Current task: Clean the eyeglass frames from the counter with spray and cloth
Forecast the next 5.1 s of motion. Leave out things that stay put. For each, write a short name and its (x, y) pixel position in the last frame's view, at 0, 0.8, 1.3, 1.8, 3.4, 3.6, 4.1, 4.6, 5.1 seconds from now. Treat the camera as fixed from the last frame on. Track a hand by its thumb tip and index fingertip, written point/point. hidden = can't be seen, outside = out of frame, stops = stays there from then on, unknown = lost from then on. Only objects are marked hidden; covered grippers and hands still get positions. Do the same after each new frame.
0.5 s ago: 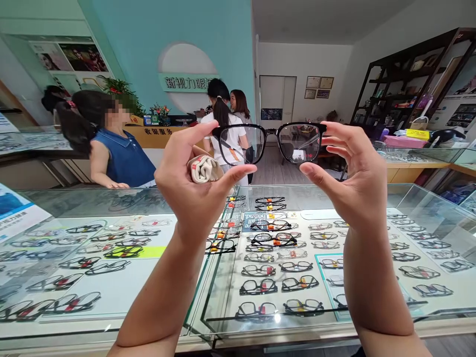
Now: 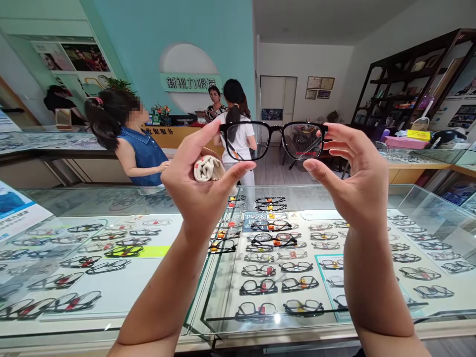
beige cleaning cloth: (208, 169) (212, 167) (213, 167) (217, 167) (220, 166) (218, 165) (218, 168) (217, 173) (217, 173)
left hand: (257, 164)/(225, 120) (258, 166)/(231, 124) (256, 163)/(230, 120) (257, 162)/(225, 117) (256, 171)/(219, 114) (258, 167)/(221, 116) (264, 173)/(217, 120) (264, 170)/(208, 124) (264, 173)/(209, 123)

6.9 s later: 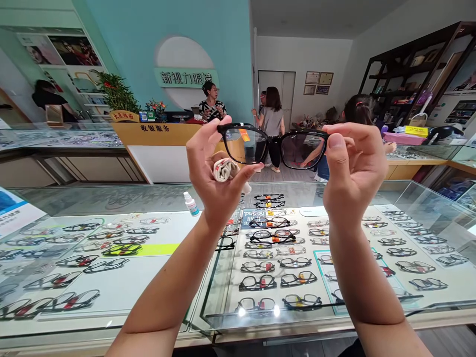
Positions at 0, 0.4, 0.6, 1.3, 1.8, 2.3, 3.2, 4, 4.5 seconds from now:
black-framed eyeglasses: (274, 145) (278, 149) (278, 148) (274, 144) (272, 157) (271, 160) (261, 150) (228, 202) (232, 198)
beige cleaning cloth: (225, 171) (231, 171) (232, 171) (229, 166) (234, 167) (235, 168) (236, 169) (216, 207) (217, 211)
left hand: (264, 175)/(216, 118) (267, 183)/(230, 126) (267, 182)/(229, 125) (260, 160)/(238, 126) (266, 165)/(254, 133) (263, 168)/(257, 135) (271, 160)/(261, 164) (229, 213)/(226, 207) (222, 216)/(224, 211)
right hand: (333, 143)/(325, 128) (344, 145)/(328, 124) (340, 143)/(325, 121) (320, 139)/(313, 136) (284, 157)/(279, 159) (274, 166)/(275, 171) (267, 165)/(259, 166) (275, 175)/(269, 178) (272, 181)/(269, 179)

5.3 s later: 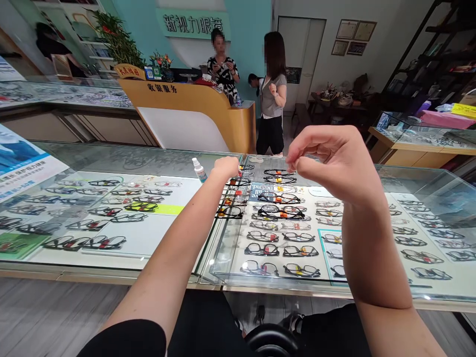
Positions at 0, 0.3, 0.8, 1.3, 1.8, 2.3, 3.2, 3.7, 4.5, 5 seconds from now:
clear gray eyeglasses with red tag: (235, 181) (236, 181) (259, 131) (287, 120) (300, 123) (300, 121) (301, 122) (302, 122) (298, 118) (294, 126)
beige cleaning cloth: hidden hidden (237, 137) (236, 131) (240, 137) (239, 137) (241, 138) (242, 138) (247, 136) (248, 135)
left hand: (239, 178)/(236, 172) (238, 173)/(236, 170) (256, 135)/(251, 138) (278, 129)/(264, 135) (297, 138)/(270, 144) (296, 137)/(269, 145) (302, 138)/(270, 147) (302, 138)/(273, 146) (302, 136)/(276, 140) (303, 137)/(275, 143)
right hand: (285, 166)/(291, 169) (293, 174)/(302, 173) (297, 166)/(304, 158) (301, 161)/(319, 144) (299, 156)/(324, 141) (301, 158)/(329, 144) (308, 160)/(333, 142) (303, 156)/(331, 145) (294, 141)/(312, 132) (296, 163)/(313, 136)

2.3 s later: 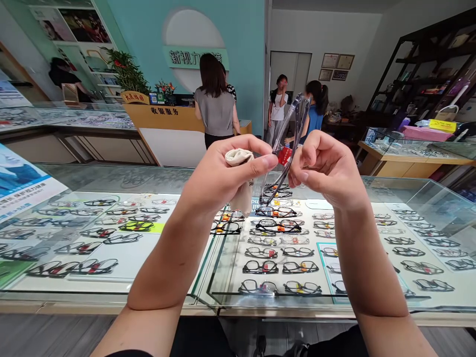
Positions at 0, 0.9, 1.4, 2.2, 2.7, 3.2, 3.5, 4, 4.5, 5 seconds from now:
clear gray eyeglasses with red tag: (286, 149) (287, 150) (288, 150) (286, 145) (282, 152) (283, 145) (274, 141) (270, 140) (259, 127) (288, 142)
beige cleaning cloth: (239, 161) (240, 162) (241, 162) (245, 159) (246, 159) (246, 157) (240, 153) (239, 152) (229, 145) (250, 155)
left hand: (284, 160)/(263, 166) (289, 161)/(264, 168) (289, 161)/(267, 167) (289, 158)/(270, 161) (290, 160)/(269, 163) (288, 159)/(268, 163) (268, 152)/(258, 157) (272, 150)/(258, 157) (256, 133)/(247, 143) (285, 153)/(272, 158)
right hand: (289, 177)/(312, 164) (294, 178)/(315, 162) (290, 175)/(314, 165) (284, 163)/(298, 154) (285, 181)/(299, 158) (283, 169)/(302, 154) (313, 139)/(323, 137) (288, 159)/(281, 157) (284, 166)/(291, 182) (259, 170)/(260, 164)

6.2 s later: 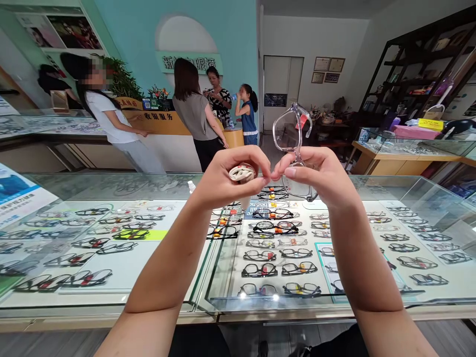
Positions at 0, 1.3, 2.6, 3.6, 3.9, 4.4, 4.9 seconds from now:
beige cleaning cloth: (242, 174) (255, 192) (259, 183) (261, 188) (258, 188) (261, 193) (262, 197)
left hand: (274, 183)/(266, 178) (285, 192)/(281, 195) (280, 187)/(276, 188) (282, 188)/(280, 189) (282, 190)/(283, 191) (285, 197)/(288, 197) (287, 195)/(289, 199)
right hand: (278, 172)/(277, 176) (283, 189)/(290, 182) (289, 189)/(287, 190) (291, 189)/(293, 187) stops

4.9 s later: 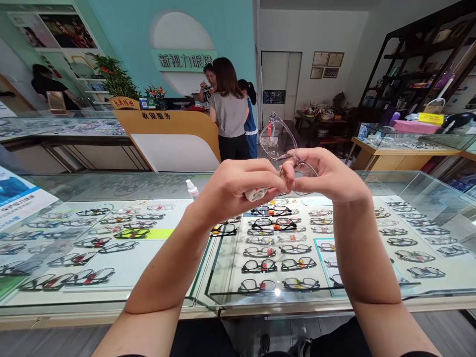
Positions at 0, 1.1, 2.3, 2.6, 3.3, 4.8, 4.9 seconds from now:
clear gray eyeglasses with red tag: (286, 155) (286, 153) (283, 160) (282, 160) (291, 144) (283, 142) (288, 141)
beige cleaning cloth: (257, 194) (235, 176) hidden hidden (166, 213) stops
small white spray bottle: (192, 190) (192, 190) (192, 190) (204, 171) (230, 129) (252, 160) (257, 165)
left hand: (282, 192)/(284, 195) (269, 178)/(262, 175) (205, 194)/(184, 178) unknown
right hand: (285, 188)/(290, 183) (277, 185)/(285, 184) (284, 153)/(277, 190) (285, 155)/(279, 190) (292, 143)/(283, 172) (277, 138)/(267, 154) (281, 134)/(271, 150)

